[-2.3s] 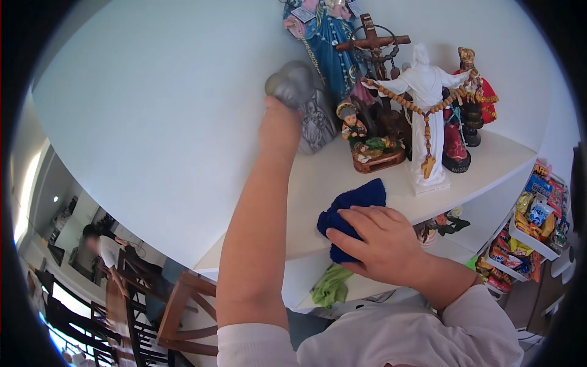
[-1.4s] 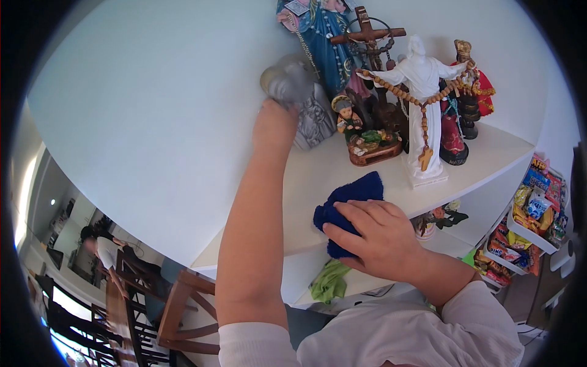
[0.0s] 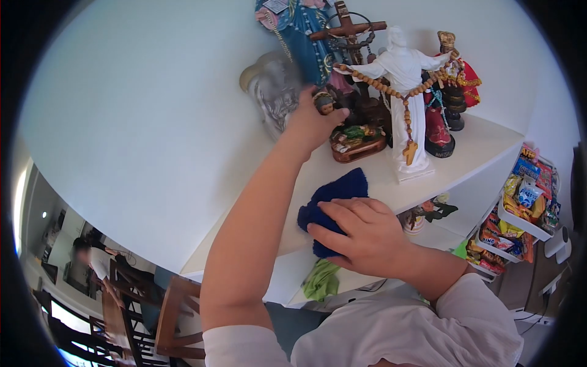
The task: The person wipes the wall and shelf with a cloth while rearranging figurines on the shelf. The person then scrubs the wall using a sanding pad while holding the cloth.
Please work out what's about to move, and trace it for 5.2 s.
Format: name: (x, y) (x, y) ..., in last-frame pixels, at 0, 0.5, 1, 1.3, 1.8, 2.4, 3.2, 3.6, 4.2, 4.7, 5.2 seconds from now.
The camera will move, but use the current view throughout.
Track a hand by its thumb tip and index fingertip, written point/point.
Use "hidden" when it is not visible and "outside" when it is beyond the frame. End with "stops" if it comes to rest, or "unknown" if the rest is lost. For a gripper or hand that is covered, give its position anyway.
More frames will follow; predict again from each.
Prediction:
dark blue cloth: (332, 204) (352, 193) (326, 207) (330, 206) (330, 206) (380, 195) (379, 194) (381, 191) (402, 178) stops
white Jesus statue with wooden rosary: (405, 101) (404, 99) (358, 95) (229, 128) (235, 135) (173, 206) (165, 217) (167, 211) stops
small green-robed saint figurine: (326, 104) (326, 104) (326, 104) (326, 104) (326, 104) (326, 104) (326, 104) (326, 104) (331, 106) (317, 119) (324, 110)
left hand: (343, 113)/(312, 89) (424, 129)/(396, 105) (376, 125)/(352, 106) (250, 131)/(236, 123) (253, 140)/(242, 142) (190, 207)/(182, 209) (181, 219)/(160, 218) (187, 228)/(150, 235) (343, 106)/(321, 86) (322, 107)/(296, 99) (336, 110)/(311, 92)
right hand: (335, 259)/(313, 229) (335, 256)/(318, 231) (334, 257)/(315, 230) (333, 255)/(315, 230) (335, 255)/(315, 229) (378, 227)/(375, 191) (378, 225)/(374, 191) (378, 226)/(375, 193) (405, 221)/(398, 187) stops

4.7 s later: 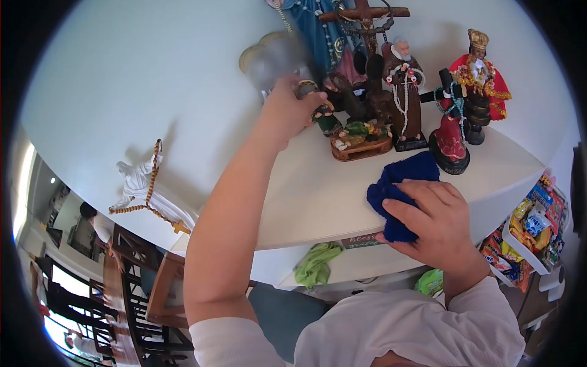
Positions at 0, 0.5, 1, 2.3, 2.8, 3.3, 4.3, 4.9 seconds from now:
small green-robed saint figurine: (319, 108) (328, 100) stops
brown-robed friar statue: (405, 95) (405, 95) (405, 95) (402, 94) (394, 81) (248, 117) (250, 134) (245, 132)
left hand: (326, 97)/(300, 84) (341, 101)/(316, 78) (357, 156)/(353, 113) (420, 87)/(384, 40) (402, 63)/(354, 16) (247, 95)/(207, 65) (247, 118)/(219, 93) (248, 118)/(209, 94)
right hand: (393, 237)/(391, 203) (391, 238)/(394, 204) (395, 238)/(395, 206) (406, 245)/(402, 215) (405, 246)/(401, 216) (405, 248)/(395, 216) (403, 244)/(396, 214) (400, 243)/(397, 213)

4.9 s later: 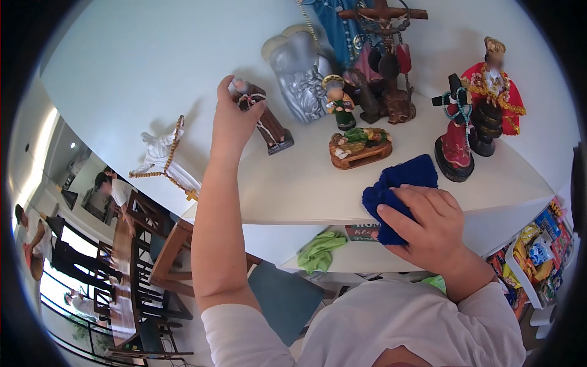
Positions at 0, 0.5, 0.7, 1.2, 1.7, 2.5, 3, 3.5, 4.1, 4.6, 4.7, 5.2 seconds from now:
dark blue cloth: (396, 187) (398, 187) (398, 188) (381, 190) (340, 190) (340, 190) (340, 190) (340, 190) (359, 172) (380, 169) (395, 170) (338, 176)
brown-robed friar statue: (262, 116) (262, 113) (262, 113) (262, 113) (262, 113) (275, 116) (267, 116) (243, 129) (240, 123) stops
sleeping saint figurine on wooden base: (360, 147) (360, 147) (365, 145) (286, 158) (240, 170) (252, 156) (260, 167) (262, 180) (297, 153) (294, 158) (283, 167) (259, 184)
left hand: (265, 103)/(232, 78) (299, 111)/(264, 75) (361, 157)/(350, 114) (289, 176)/(276, 137) (246, 181)/(229, 156) (255, 167)/(243, 143) (260, 182)/(249, 154) (264, 195)/(251, 165) (291, 165)/(283, 135) (288, 174)/(276, 146) (277, 185)/(264, 156) (277, 175)/(259, 139)
right hand: (389, 239)/(386, 208) (391, 240)/(385, 210) (391, 240)/(386, 211) (366, 243)/(363, 197) (272, 146)/(275, 113) (247, 103)/(254, 78) (241, 105)/(250, 81) (217, 124)/(226, 97) (365, 228)/(363, 177) (359, 225)/(364, 182) (372, 228)/(377, 184) (325, 229)/(321, 190)

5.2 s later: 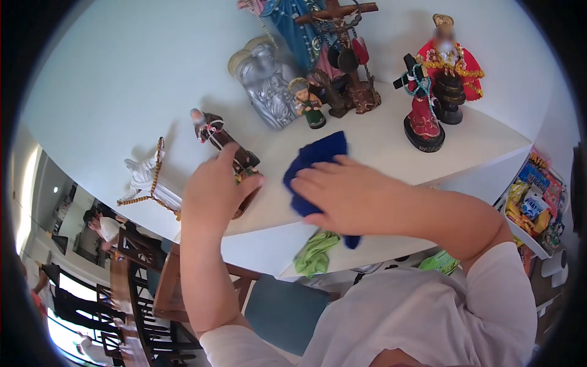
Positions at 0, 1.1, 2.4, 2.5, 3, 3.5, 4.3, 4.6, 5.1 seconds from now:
dark blue cloth: (316, 170) (351, 173) (339, 159) (336, 158) (339, 156) (340, 153) stops
silver Holy Family sculpture: (266, 83) (266, 83) (266, 83) (266, 83) (266, 85) (276, 85) (274, 84) (274, 83) (279, 84)
small green-robed saint figurine: (306, 103) (267, 126) (260, 142) (262, 144) (259, 137) stops
left hand: (259, 179)/(237, 148) (265, 112)/(253, 85) (260, 125)/(255, 109) (262, 125)/(257, 113) (247, 98)/(232, 80) (265, 76)/(247, 55) (257, 77)/(245, 61) (258, 76)/(247, 60) (262, 74)/(252, 63)
right hand: (314, 221)/(303, 184) (321, 179)/(315, 155) (342, 190)/(328, 167) (340, 189)/(327, 166) (342, 190)/(332, 167) (344, 191)/(336, 169) (346, 192)/(337, 170) unknown

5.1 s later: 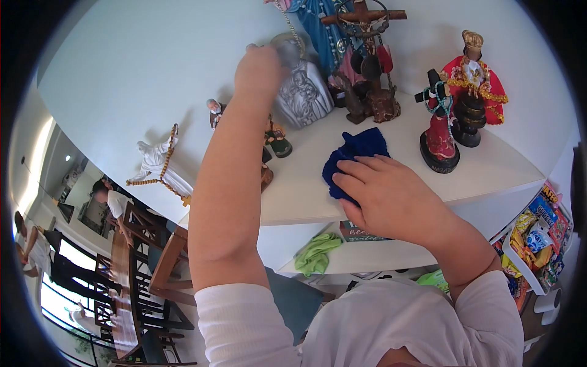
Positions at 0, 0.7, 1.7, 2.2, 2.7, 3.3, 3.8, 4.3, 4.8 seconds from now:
left hand: (283, 71)/(274, 58) (279, 69)/(271, 57) (281, 44)/(280, 32) (281, 36)/(288, 32) (283, 36)/(282, 34) (282, 39)/(273, 33) (278, 66)/(277, 50) (269, 68)/(277, 52) (273, 66)/(279, 50)

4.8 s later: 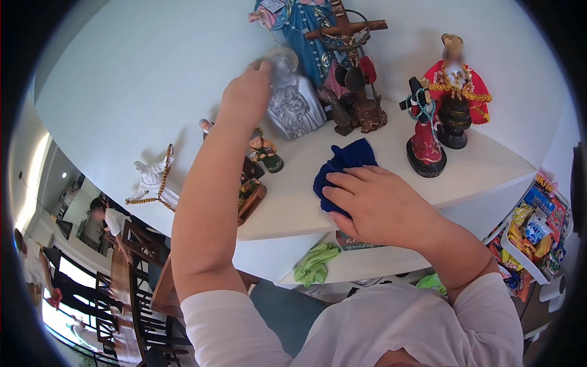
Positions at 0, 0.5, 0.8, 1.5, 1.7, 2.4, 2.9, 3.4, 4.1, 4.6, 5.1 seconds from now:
dark blue cloth: (344, 169) (344, 167) (344, 168) (345, 168) (345, 168) (345, 168) (344, 168) (345, 168) (355, 196) (345, 163) (359, 194)
silver Holy Family sculpture: (293, 95) (293, 94) (293, 93) (289, 94) (289, 95) (290, 96) (286, 97) (264, 89) stops
left hand: (261, 84)/(266, 67) (266, 90)/(264, 68) (274, 92)/(263, 67) (265, 87)/(260, 69) (266, 87)/(259, 70) (265, 86)/(261, 71) (263, 92)/(254, 74) (337, 103)/(310, 83) (301, 110)/(289, 96) (293, 119)/(282, 107) (280, 132)/(270, 112)

